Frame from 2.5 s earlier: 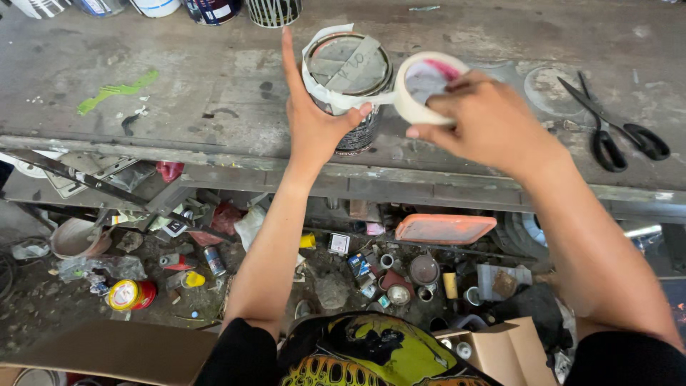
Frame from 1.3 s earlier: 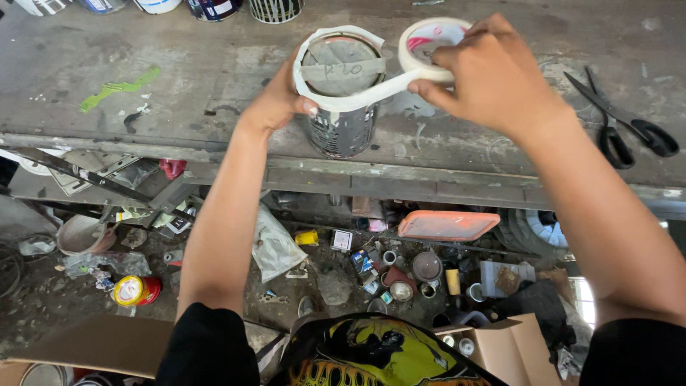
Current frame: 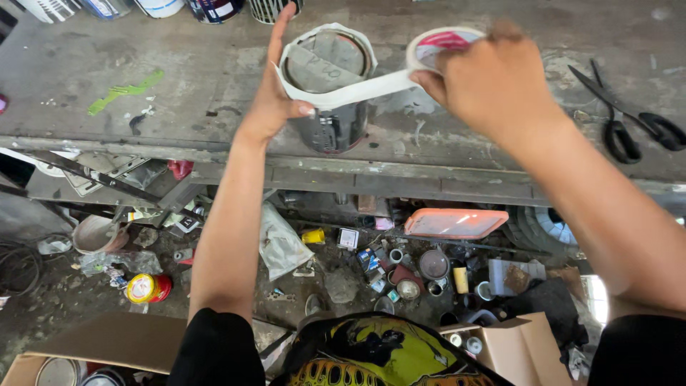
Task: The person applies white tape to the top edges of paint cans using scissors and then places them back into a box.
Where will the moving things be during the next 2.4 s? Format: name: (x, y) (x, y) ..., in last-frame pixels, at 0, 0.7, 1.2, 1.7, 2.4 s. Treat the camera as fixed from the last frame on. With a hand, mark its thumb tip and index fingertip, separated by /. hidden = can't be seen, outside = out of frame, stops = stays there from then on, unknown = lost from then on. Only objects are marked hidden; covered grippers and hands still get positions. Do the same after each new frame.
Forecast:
dark paint can with marked grey lid: (328, 89) (325, 94) (324, 87) (324, 88) (372, 82)
roll of white masking tape: (447, 56) (401, 34) (397, 49) (403, 44) (404, 37)
left hand: (315, 119)/(286, 17) (283, 116)/(323, 23) (293, 120)/(290, 36) (342, 111)/(240, 30) (396, 10)/(378, 17)
right hand: (419, 82)/(453, 72) (383, 79)/(414, 70) (391, 92)/(393, 66) (394, 88)/(415, 76) (390, 87)/(413, 68)

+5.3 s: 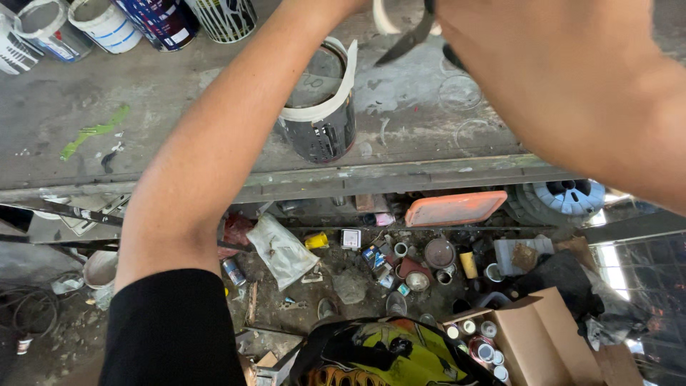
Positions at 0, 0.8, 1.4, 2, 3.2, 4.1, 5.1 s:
dark paint can with marked grey lid: (318, 105) (318, 105) (318, 105) (293, 102) (276, 102) (301, 91) (284, 103)
roll of white masking tape: (401, 13) (482, 70) (478, 81) stops
black-handled scissors: (427, 26) (579, 84) (574, 98) stops
left hand: (432, 8)/(431, 16) (494, 101)/(480, 85) (323, 140)/(268, 96) (328, 125)/(322, 106) (310, 118)/(298, 105) (331, 129)/(292, 89) (309, 131)/(304, 114)
right hand: (530, 30)/(531, 29) (599, 88)/(622, 39) (370, 131)/(375, 112) (348, 116)/(337, 102) (327, 116)/(317, 109) (358, 110)/(364, 76) (327, 109)/(318, 100)

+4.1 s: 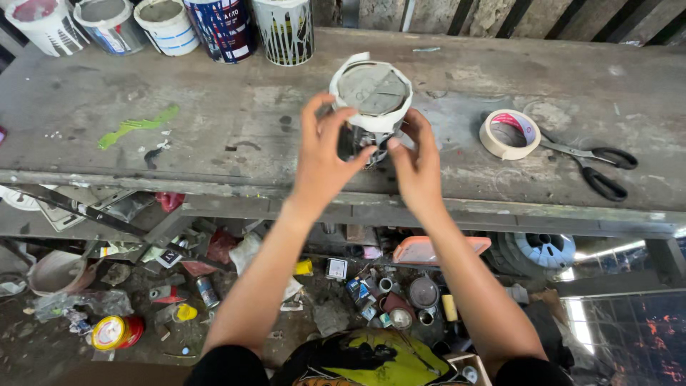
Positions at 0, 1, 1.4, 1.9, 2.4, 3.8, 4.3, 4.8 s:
dark paint can with marked grey lid: (370, 112) (371, 116) (368, 117) (379, 123) (379, 116) (378, 120) (387, 120) (379, 116)
left hand: (373, 151)/(350, 110) (361, 148)/(365, 131) (366, 133)/(361, 121) (347, 124)/(338, 115) (377, 136)/(380, 121) (391, 142)/(388, 124) (396, 142)/(370, 120) (402, 135)/(361, 119)
right hand: (398, 139)/(407, 113) (380, 132)/(380, 122) (392, 136)/(393, 116) (390, 156)/(417, 129) (391, 141)/(395, 128) (404, 137)/(403, 118) (419, 129)/(422, 102) (393, 147)/(416, 121)

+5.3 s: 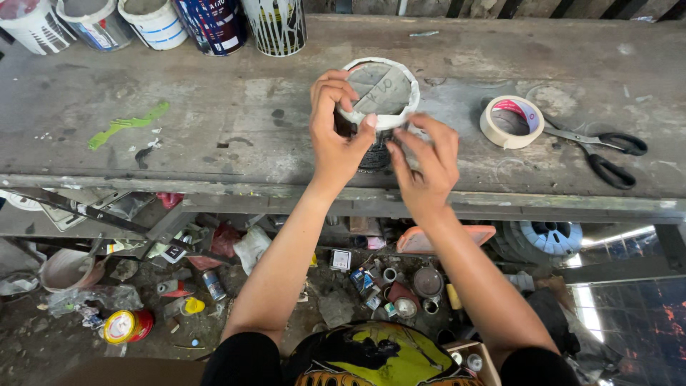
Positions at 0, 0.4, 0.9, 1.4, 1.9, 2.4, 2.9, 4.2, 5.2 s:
dark paint can with marked grey lid: (376, 114) (378, 117) (377, 111) (371, 110) (374, 120) (370, 115) (379, 102) (331, 4) (331, 4)
left hand: (373, 115)/(349, 110) (369, 117)/(353, 110) (378, 133)/(378, 114) (387, 126)/(374, 119) (357, 119)/(340, 108) (345, 105)/(336, 86) (366, 147)/(332, 78) (329, 242)/(321, 224) outside
right hand: (388, 143)/(401, 129) (388, 128)/(392, 123) (406, 123)/(400, 114) (403, 115)/(406, 108) (423, 101)/(422, 100) (413, 87)/(413, 86) (380, 153)/(400, 82) (343, 215)/(339, 190) outside

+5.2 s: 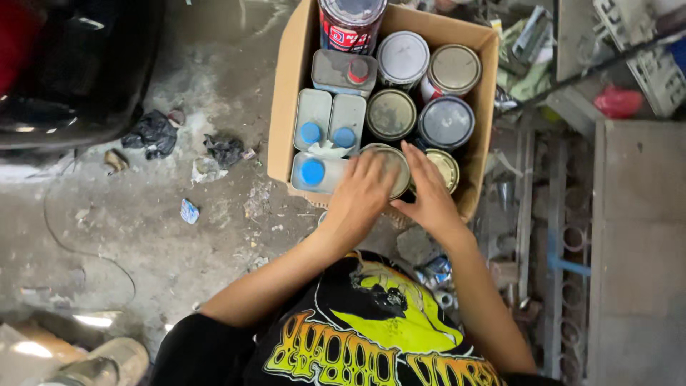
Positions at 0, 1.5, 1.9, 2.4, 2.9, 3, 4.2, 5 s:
small gold paint can: (384, 172) outside outside stops
left hand: (384, 199)/(392, 167) outside outside outside outside outside outside outside
right hand: (393, 205)/(405, 148) outside outside outside outside outside outside outside

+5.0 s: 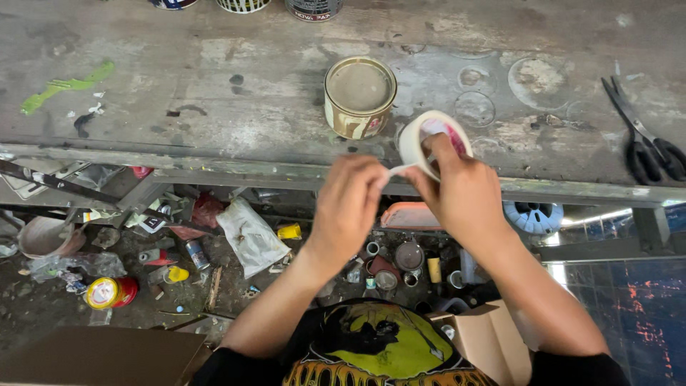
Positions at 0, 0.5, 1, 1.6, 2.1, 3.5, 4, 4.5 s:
roll of white masking tape: (434, 145) (442, 103) (437, 102) (430, 112) (447, 99) (446, 91) (440, 93) (436, 97)
small gold paint can: (360, 96) (360, 96) (360, 96) (362, 96) (361, 98) (345, 109) (361, 117) (359, 116)
left hand: (378, 174)/(376, 164) (359, 130)/(354, 122) (360, 130)/(346, 112) (380, 127)/(322, 44) (374, 129)/(334, 60) (355, 141)/(310, 37) (345, 153)/(317, 36) (389, 141)/(300, 111)
right hand: (403, 174)/(427, 142) (396, 126)/(406, 94) (391, 122)/(402, 91) (385, 142)/(412, 104) (408, 132)/(437, 129) (421, 144)/(437, 124) (406, 129)/(432, 118) (400, 131)/(423, 119)

